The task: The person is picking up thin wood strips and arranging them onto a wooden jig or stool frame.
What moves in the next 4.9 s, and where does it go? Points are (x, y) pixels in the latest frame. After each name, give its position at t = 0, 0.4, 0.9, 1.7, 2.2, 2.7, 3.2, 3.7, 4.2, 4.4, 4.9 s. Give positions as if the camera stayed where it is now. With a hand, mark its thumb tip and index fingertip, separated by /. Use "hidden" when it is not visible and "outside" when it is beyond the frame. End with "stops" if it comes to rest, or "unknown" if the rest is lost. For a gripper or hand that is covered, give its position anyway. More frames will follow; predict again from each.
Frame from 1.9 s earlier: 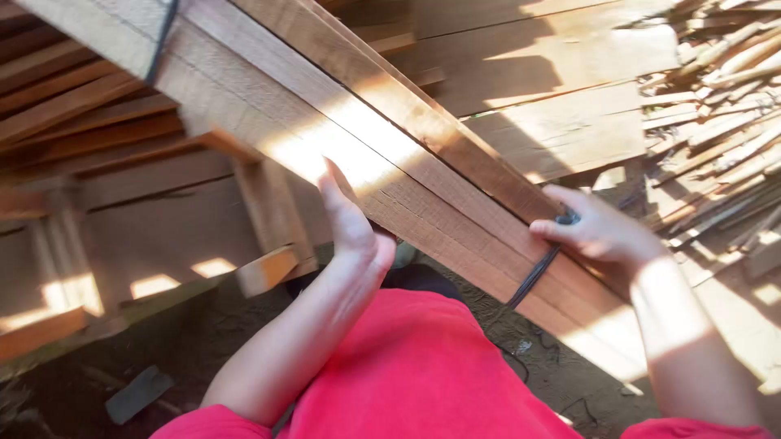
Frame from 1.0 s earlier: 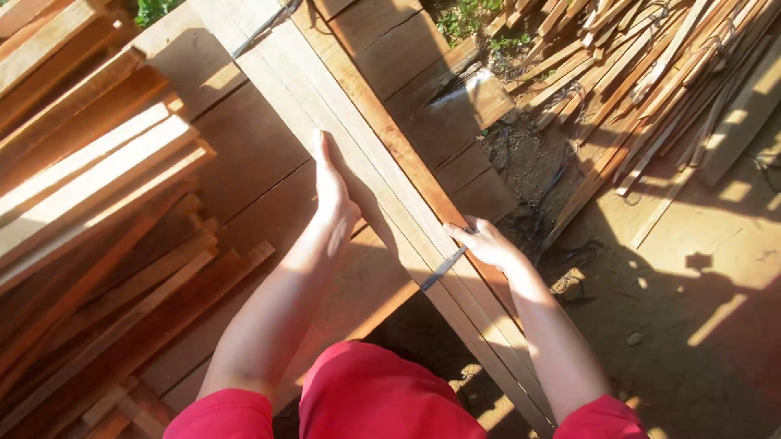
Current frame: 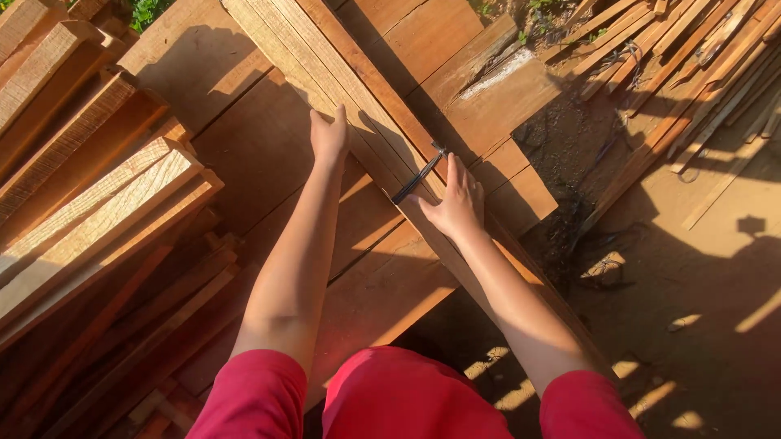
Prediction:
tied bundle of wood strips: (366, 116) (381, 120) (383, 122) (392, 135) (402, 223) stops
left hand: (346, 106)/(315, 112) (355, 118)/(320, 116) (361, 123)/(329, 121) (365, 145)/(336, 132) (302, 243)/(292, 222) outside outside outside outside outside outside
right hand: (420, 195)/(449, 151) (448, 202)/(442, 167) (453, 209)/(445, 165) (420, 226)/(455, 172) (389, 304)/(417, 250) outside outside outside outside outside outside

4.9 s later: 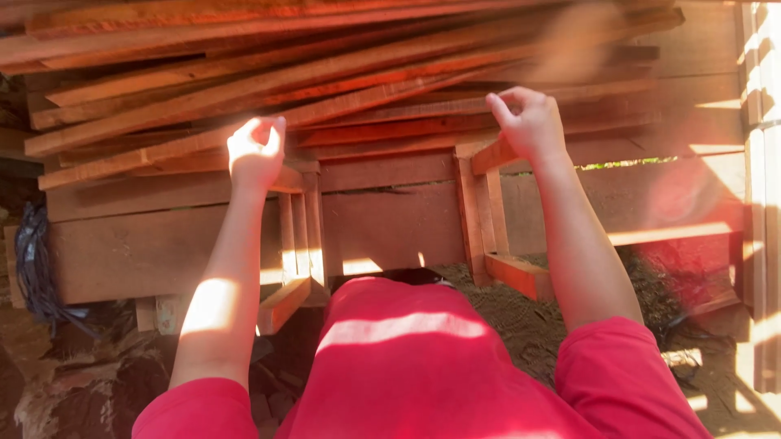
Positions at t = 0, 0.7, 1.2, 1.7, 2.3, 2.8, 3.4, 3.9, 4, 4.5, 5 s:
thin wood strip: (348, 67) (348, 67) (364, 65) (371, 77) (399, 187) (395, 185) (388, 201) (384, 201) (381, 205) (384, 254) (389, 256)
left hand: (281, 122)/(281, 128) (301, 155)/(293, 156) (331, 87)/(312, 60) (329, 94)/(320, 70) (381, 213)/(380, 189) (389, 199)/(386, 179) (376, 212)/(375, 194) (387, 217)/(374, 193) (384, 218)/(374, 200) (381, 271)/(376, 250) (381, 271)/(377, 252)
right hand: (487, 103)/(491, 105) (470, 141)/(483, 119) (410, 67)/(420, 30) (430, 74)/(433, 46) (421, 210)/(429, 180) (409, 196)/(412, 173) (406, 206)/(408, 191) (395, 214)/(406, 192) (395, 214)/(407, 198) (407, 266)/(407, 248) (409, 267)/(409, 249)

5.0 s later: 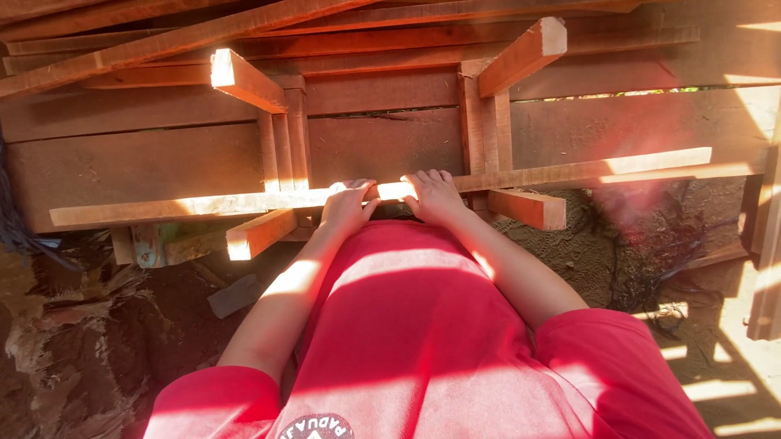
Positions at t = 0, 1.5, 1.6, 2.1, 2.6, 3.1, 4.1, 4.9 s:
left hand: (377, 201)/(373, 182) (355, 201)/(344, 185) (356, 201)/(345, 185) (359, 202)/(346, 187) stops
right hand: (407, 198)/(407, 180) (402, 201)/(417, 182) (402, 199)/(417, 183) (405, 199)/(419, 182) (405, 200)/(419, 183) (407, 200)/(420, 185) (411, 197)/(414, 178) (412, 196)/(424, 176)

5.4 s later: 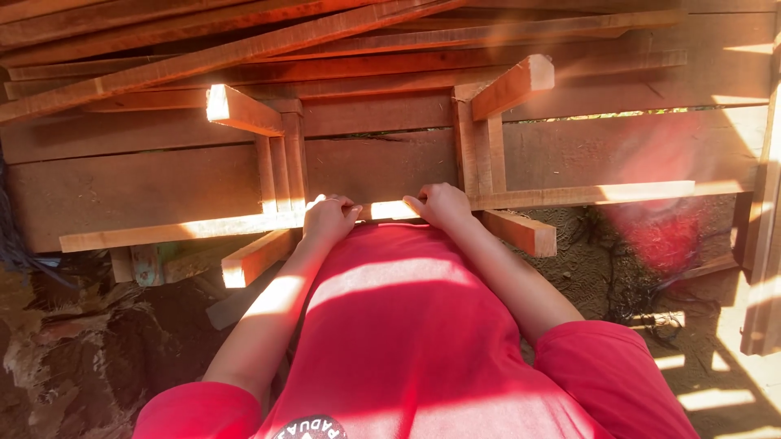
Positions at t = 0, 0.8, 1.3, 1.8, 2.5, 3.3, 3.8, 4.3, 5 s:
thin wood strip: hidden outside (386, 2) outside (396, 32) (393, 137) (402, 164) (398, 199) (394, 186)
left hand: (358, 212)/(351, 210) (311, 40)/outside (316, 37)/(304, 1) (309, 25)/outside (340, 49)/(315, 35) (363, 154)/(361, 133) (370, 170)/(355, 158) (369, 220)/(353, 190) (375, 228)/(351, 175)
right hand: (407, 201)/(422, 205) (378, 12)/outside (390, 16)/outside outside (448, 39)/(466, 2) (409, 153)/(416, 131) (395, 162)/(412, 156) (400, 198)/(405, 186) (397, 196)/(400, 181)

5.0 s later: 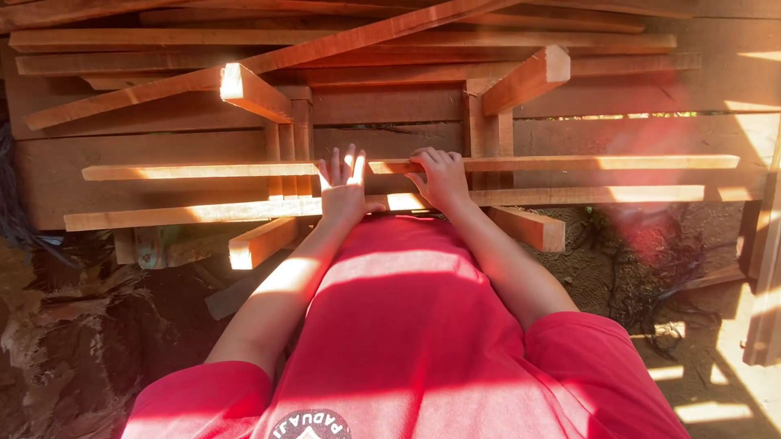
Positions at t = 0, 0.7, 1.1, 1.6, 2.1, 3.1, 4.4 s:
thin wood strip: (405, 166) (412, 184) (410, 183) (408, 183) (408, 180) (413, 179) (413, 174)
left hand: (384, 210)/(361, 154) (385, 210)/(363, 177) (380, 208)/(362, 176) (382, 208)/(362, 177) (382, 207)/(364, 172) stops
right hand: (408, 177)/(412, 161) (410, 186)/(417, 178) (406, 188)/(414, 180) (407, 188)/(415, 179) (409, 188)/(415, 176) (406, 186)/(407, 173) (403, 182)/(406, 167)

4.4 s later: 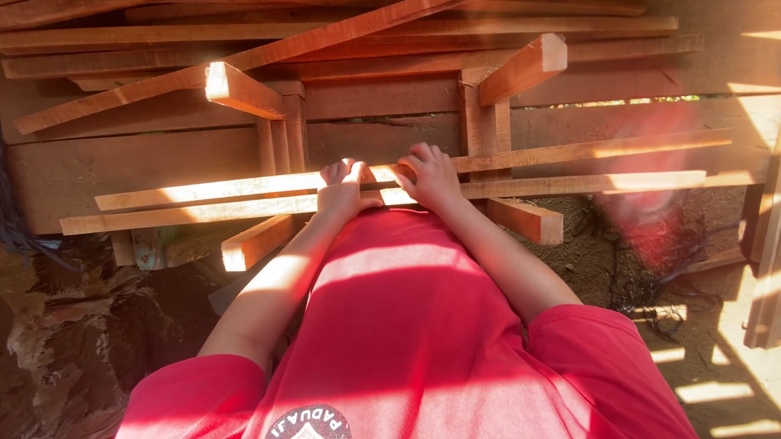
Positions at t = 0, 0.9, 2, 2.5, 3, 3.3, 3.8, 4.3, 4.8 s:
thin wood strip: (330, 35) (330, 35) (330, 35) (330, 35) outside (369, 16) outside (366, 116) (363, 116)
left hand: (380, 209)/(363, 169) (379, 216)/(361, 176) (373, 213)/(361, 176) (383, 173)/(361, 169) (351, 48)/(332, 5) (324, 63)/(321, 40) (347, 20)/(313, 9) (354, 136)/(343, 126) (369, 139)/(367, 126)
right hand: (399, 178)/(401, 164) (405, 188)/(411, 183) (405, 183)/(408, 181) (390, 136)/(403, 134) (415, 28)/outside (430, 26)/(431, 12) outside (448, 130)/(468, 101) (433, 133)/(444, 117)

